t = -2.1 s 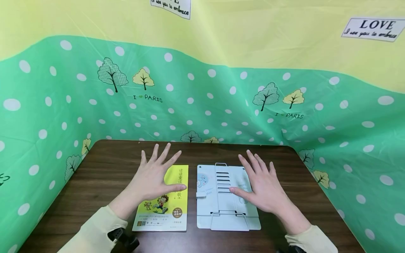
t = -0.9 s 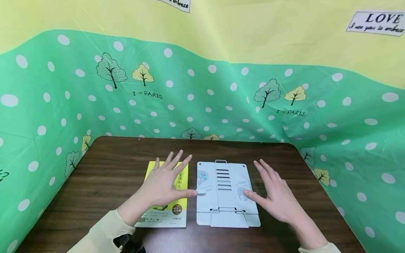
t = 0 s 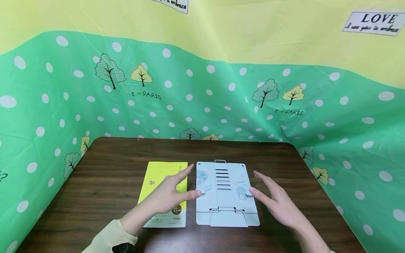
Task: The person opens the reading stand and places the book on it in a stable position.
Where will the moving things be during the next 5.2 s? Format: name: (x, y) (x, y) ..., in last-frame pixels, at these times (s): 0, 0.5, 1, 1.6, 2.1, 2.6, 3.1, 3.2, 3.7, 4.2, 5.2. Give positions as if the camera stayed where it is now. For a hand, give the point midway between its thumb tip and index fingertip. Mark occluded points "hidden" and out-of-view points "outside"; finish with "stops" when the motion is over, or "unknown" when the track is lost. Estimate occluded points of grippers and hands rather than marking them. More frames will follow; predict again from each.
left hand: (203, 178) (206, 182) (210, 191) (215, 199) (217, 202) (219, 206) (219, 208) (219, 209) (217, 215) (218, 215) (221, 216)
right hand: (259, 180) (257, 184) (255, 190) (254, 194) (252, 197) (251, 198) (250, 201) (249, 202) (249, 212) stops

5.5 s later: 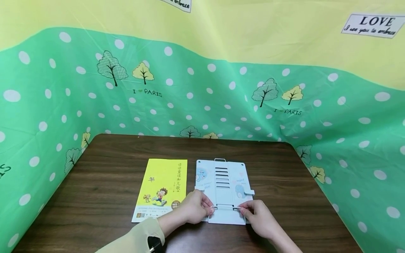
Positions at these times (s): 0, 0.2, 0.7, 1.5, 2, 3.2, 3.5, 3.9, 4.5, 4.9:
left hand: (220, 213) (219, 214) (219, 215) (220, 216) (220, 217) (213, 210) (206, 198) (201, 183) (202, 176) (203, 175)
right hand: (246, 212) (246, 213) (246, 214) (249, 217) (248, 219) (258, 210) (263, 201) (263, 189) (258, 184) (257, 182)

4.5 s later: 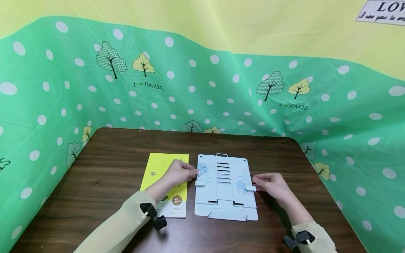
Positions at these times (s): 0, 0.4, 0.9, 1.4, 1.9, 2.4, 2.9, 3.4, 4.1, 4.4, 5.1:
left hand: (203, 171) (204, 171) (205, 171) (205, 169) (205, 168) (205, 168) (206, 166) (207, 163) (208, 160) (208, 160) (209, 156)
right hand: (260, 181) (259, 179) (259, 178) (260, 177) (260, 176) (261, 178) (263, 177) (265, 175) (268, 174) stops

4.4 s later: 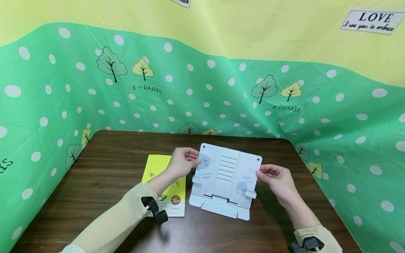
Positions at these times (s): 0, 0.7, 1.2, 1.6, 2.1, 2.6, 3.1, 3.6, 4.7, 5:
left hand: (206, 159) (207, 156) (208, 155) (218, 149) (238, 157) (239, 156) (239, 155) (239, 154) (235, 153) (234, 153)
right hand: (264, 172) (266, 171) (267, 172) (267, 172) (268, 173) (264, 171) (264, 174) (264, 177) (258, 182) (256, 183)

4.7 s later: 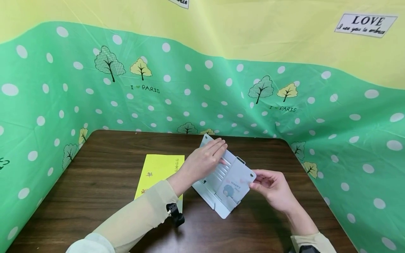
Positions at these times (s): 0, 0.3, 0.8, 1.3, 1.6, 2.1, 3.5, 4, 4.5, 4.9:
left hand: (232, 152) (231, 152) (230, 153) (229, 154) (229, 154) (228, 155) (230, 156) (237, 172) (235, 172) (233, 171)
right hand: (255, 181) (253, 181) (250, 184) (245, 186) (242, 187) (238, 189) (236, 190) (237, 187) stops

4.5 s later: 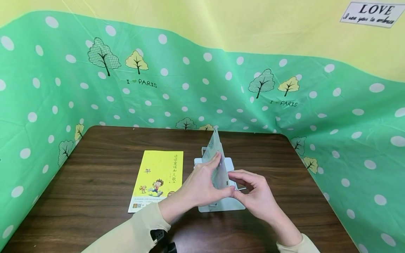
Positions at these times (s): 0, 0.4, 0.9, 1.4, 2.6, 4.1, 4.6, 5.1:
left hand: (234, 169) (232, 168) (229, 166) (226, 165) (218, 159) (217, 155) stops
right hand: (234, 185) (234, 184) (242, 183) (246, 183) (248, 186) (255, 195) (257, 199) (258, 197)

